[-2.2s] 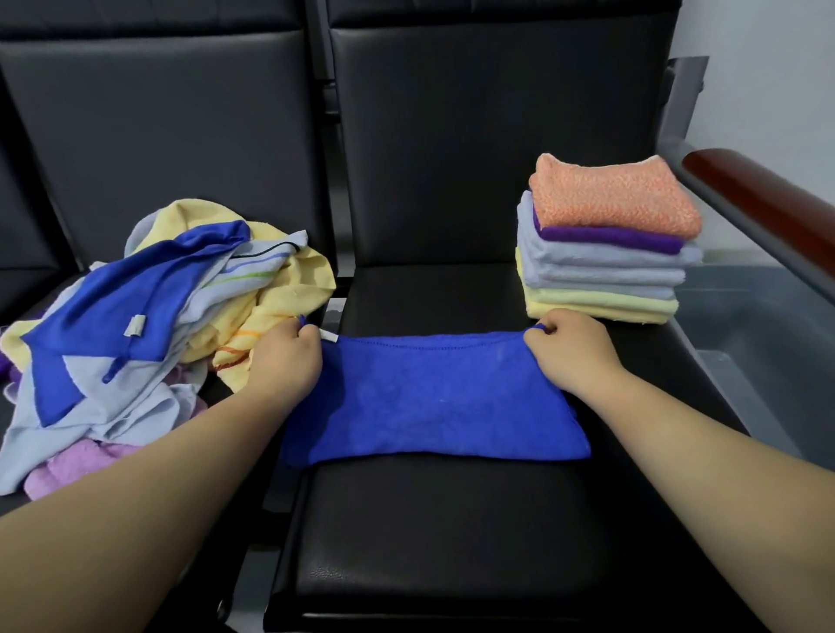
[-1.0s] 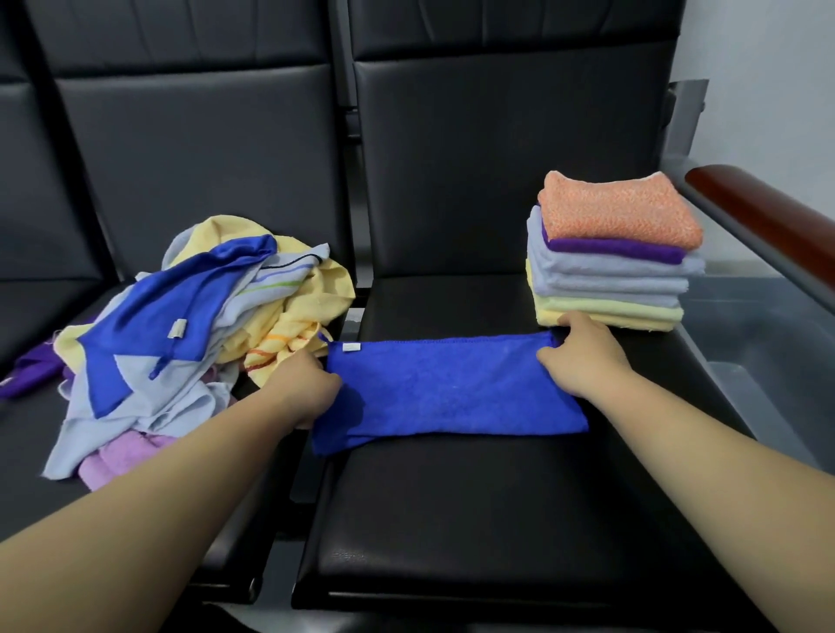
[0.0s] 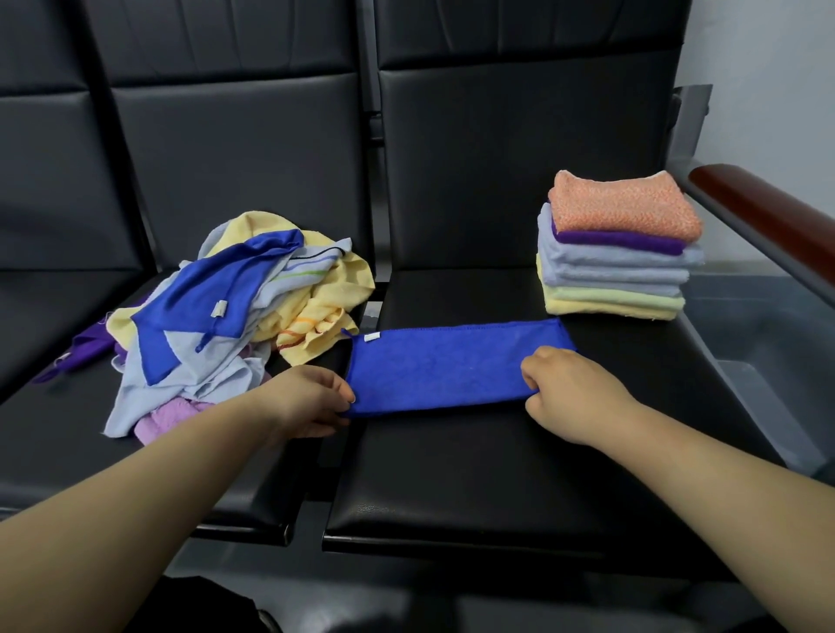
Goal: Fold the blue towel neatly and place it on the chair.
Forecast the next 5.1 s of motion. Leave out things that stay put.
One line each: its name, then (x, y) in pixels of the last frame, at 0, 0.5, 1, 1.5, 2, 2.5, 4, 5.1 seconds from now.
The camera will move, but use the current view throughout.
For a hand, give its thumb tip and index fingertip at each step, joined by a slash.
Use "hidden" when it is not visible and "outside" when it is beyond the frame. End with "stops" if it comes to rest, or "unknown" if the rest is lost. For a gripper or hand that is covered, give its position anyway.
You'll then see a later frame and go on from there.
blue towel: (454, 368) (457, 376) (478, 376) (485, 391) (484, 412) (513, 388) (482, 423) (492, 421)
left hand: (343, 408)/(350, 403) (373, 410)/(371, 419) (438, 369)/(441, 369) (543, 320)/(532, 318) (570, 335)/(563, 325) (527, 276)/(530, 271) (435, 416)/(439, 396) (461, 337)/(452, 351)
right hand: (541, 390)/(540, 392) (537, 394)/(548, 403) (560, 342)/(576, 336) (555, 386)/(595, 381) (629, 381)/(634, 382) (632, 312)/(635, 311) (567, 451)/(549, 455) (589, 385)/(594, 403)

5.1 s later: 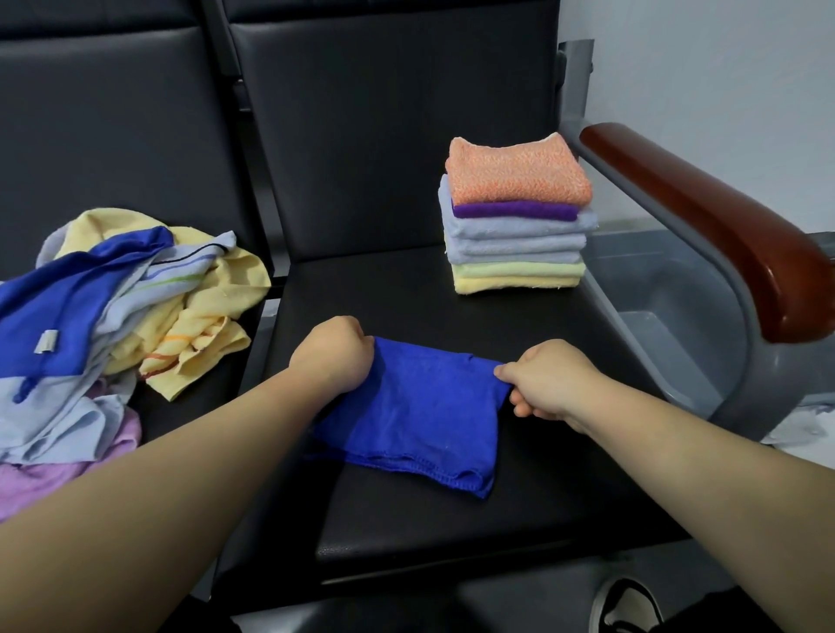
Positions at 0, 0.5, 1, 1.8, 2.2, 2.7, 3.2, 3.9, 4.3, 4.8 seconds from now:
blue towel: (417, 412) (424, 411) (446, 338) (501, 185) (490, 184) (522, 163) stops
blue towel: (59, 307) (59, 307) (59, 307) (59, 307) (59, 307) (59, 307) (105, 324) (154, 253) (355, 283) (408, 371)
left hand: (367, 333)/(359, 350) (376, 340)/(368, 332) (383, 277)/(377, 282) (456, 119)/(446, 120) (440, 142)/(413, 140) (175, 241)/(155, 233) (19, 309)/outside (24, 194)/(31, 225) (293, 187)/(284, 222) (384, 346)/(370, 326)
right hand: (501, 368)/(507, 386) (494, 368)/(514, 370) (511, 288)/(516, 292) (567, 111)/(573, 114) (546, 126)/(564, 122) (291, 220)/(300, 199) (81, 295)/(94, 285) (133, 210)/(127, 210) (381, 193)/(379, 192) (428, 332)/(427, 309)

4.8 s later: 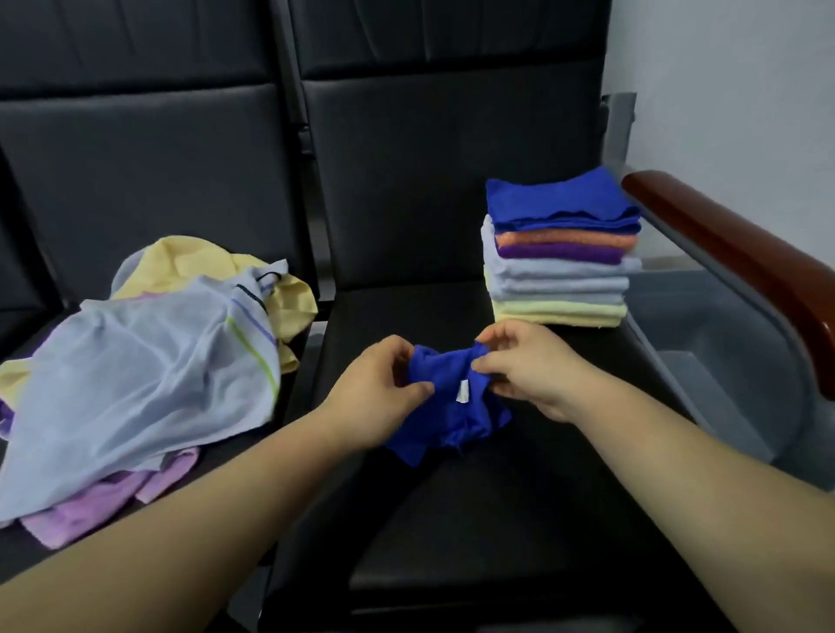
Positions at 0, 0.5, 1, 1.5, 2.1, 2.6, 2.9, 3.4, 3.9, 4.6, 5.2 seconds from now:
blue towel: (446, 402) (448, 411) (442, 414) (432, 414) (438, 422) (423, 400) (420, 408) (417, 420) (423, 411) (422, 423) (404, 352)
left hand: (432, 380)/(419, 360) (450, 385)/(440, 385) (406, 360)/(409, 359) (391, 360)/(396, 355) (434, 374)/(428, 379) (374, 317)/(385, 319) (370, 309)/(377, 315) (375, 350)/(350, 367) (336, 327)/(326, 326) (301, 371)/(306, 357) (228, 229)/(238, 248)
right hand: (473, 368)/(472, 345) (465, 357)/(456, 327) (478, 361)/(467, 335) (441, 389)/(452, 380) (448, 382)/(458, 378) (447, 391)/(476, 381) (432, 398)/(454, 392) (446, 390)/(466, 377) (466, 376)/(495, 363) (521, 369)/(527, 365) (505, 210)/(509, 204)

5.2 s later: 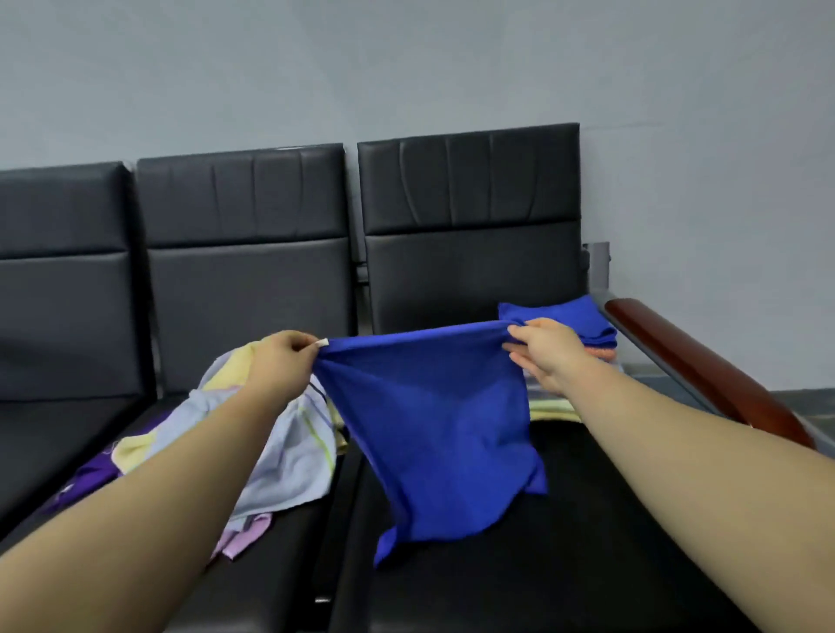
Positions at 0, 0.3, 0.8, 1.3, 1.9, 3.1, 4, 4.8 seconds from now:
blue towel: (437, 431) (414, 325) (444, 474) (446, 502) (453, 498) (454, 486) (456, 487) (451, 478)
left hand: (320, 340)/(325, 352) (291, 273)/(300, 281) (339, 476)/(341, 471) (328, 493)/(342, 486) (352, 445)/(362, 447) (366, 449)/(357, 435) (444, 457)/(429, 433) (499, 572)/(490, 554)
right hand: (509, 328)/(512, 324) (518, 264)/(519, 266) (541, 468)/(560, 463) (536, 485)/(526, 483) (528, 441)/(541, 448) (522, 439)/(536, 419) (512, 484)/(510, 499) (530, 519)/(519, 517)

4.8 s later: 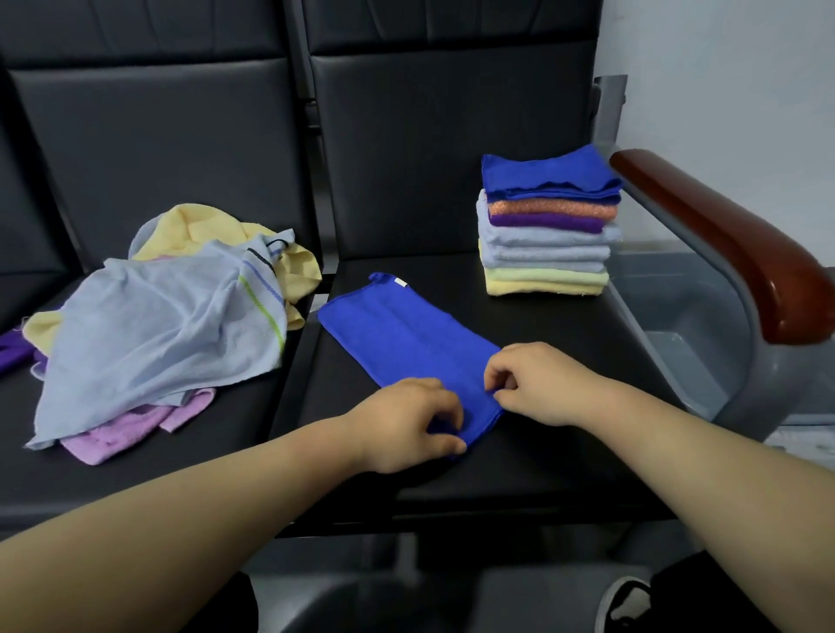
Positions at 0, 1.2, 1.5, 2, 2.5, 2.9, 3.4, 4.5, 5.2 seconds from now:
blue towel: (415, 352) (423, 376) (427, 377) (411, 362) (411, 366) (409, 364) (404, 365) (536, 165) (533, 180)
left hand: (462, 444)/(454, 427) (380, 389)/(379, 386) (350, 365)/(368, 372) (331, 323)/(334, 325) (343, 332)/(327, 338) (349, 361)/(340, 330) (352, 336)/(326, 339) (478, 113)/(468, 131) (486, 161)/(465, 165)
right hand: (500, 393)/(488, 392) (496, 392)/(500, 398) (484, 351)/(469, 346) (441, 304)/(444, 287) (447, 323)/(462, 334) (451, 331)/(469, 338) (440, 324)/(467, 330) (603, 120)/(612, 136) (587, 144)/(611, 144)

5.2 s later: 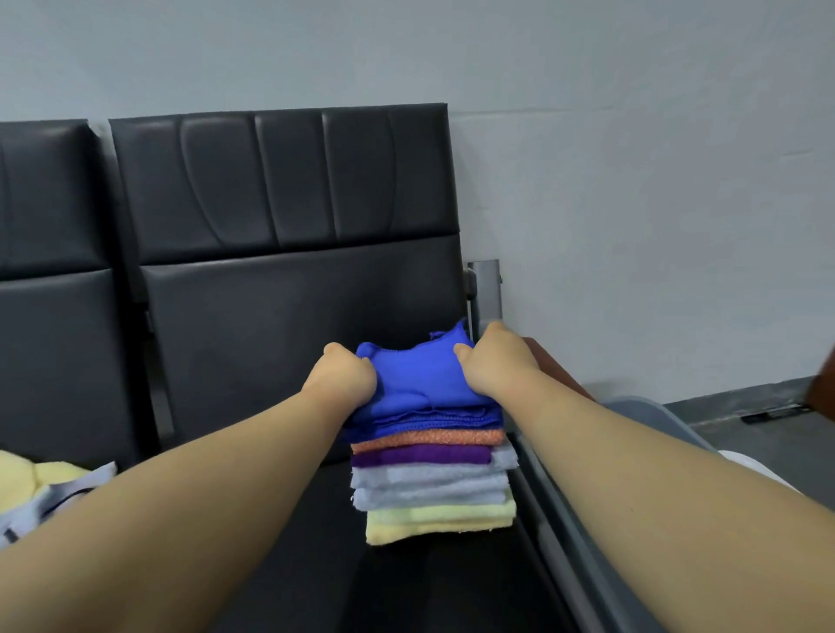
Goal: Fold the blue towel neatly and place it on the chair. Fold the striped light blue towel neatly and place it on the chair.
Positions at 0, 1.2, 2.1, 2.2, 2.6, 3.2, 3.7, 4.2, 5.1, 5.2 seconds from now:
blue towel: (417, 375) (437, 363) stops
striped light blue towel: (52, 500) (52, 500) outside outside outside outside outside outside outside outside
left hand: (358, 362)/(337, 363) outside outside outside outside outside outside outside outside outside
right hand: (464, 343)/(492, 336) outside outside outside outside/(295, 595) outside outside outside outside outside

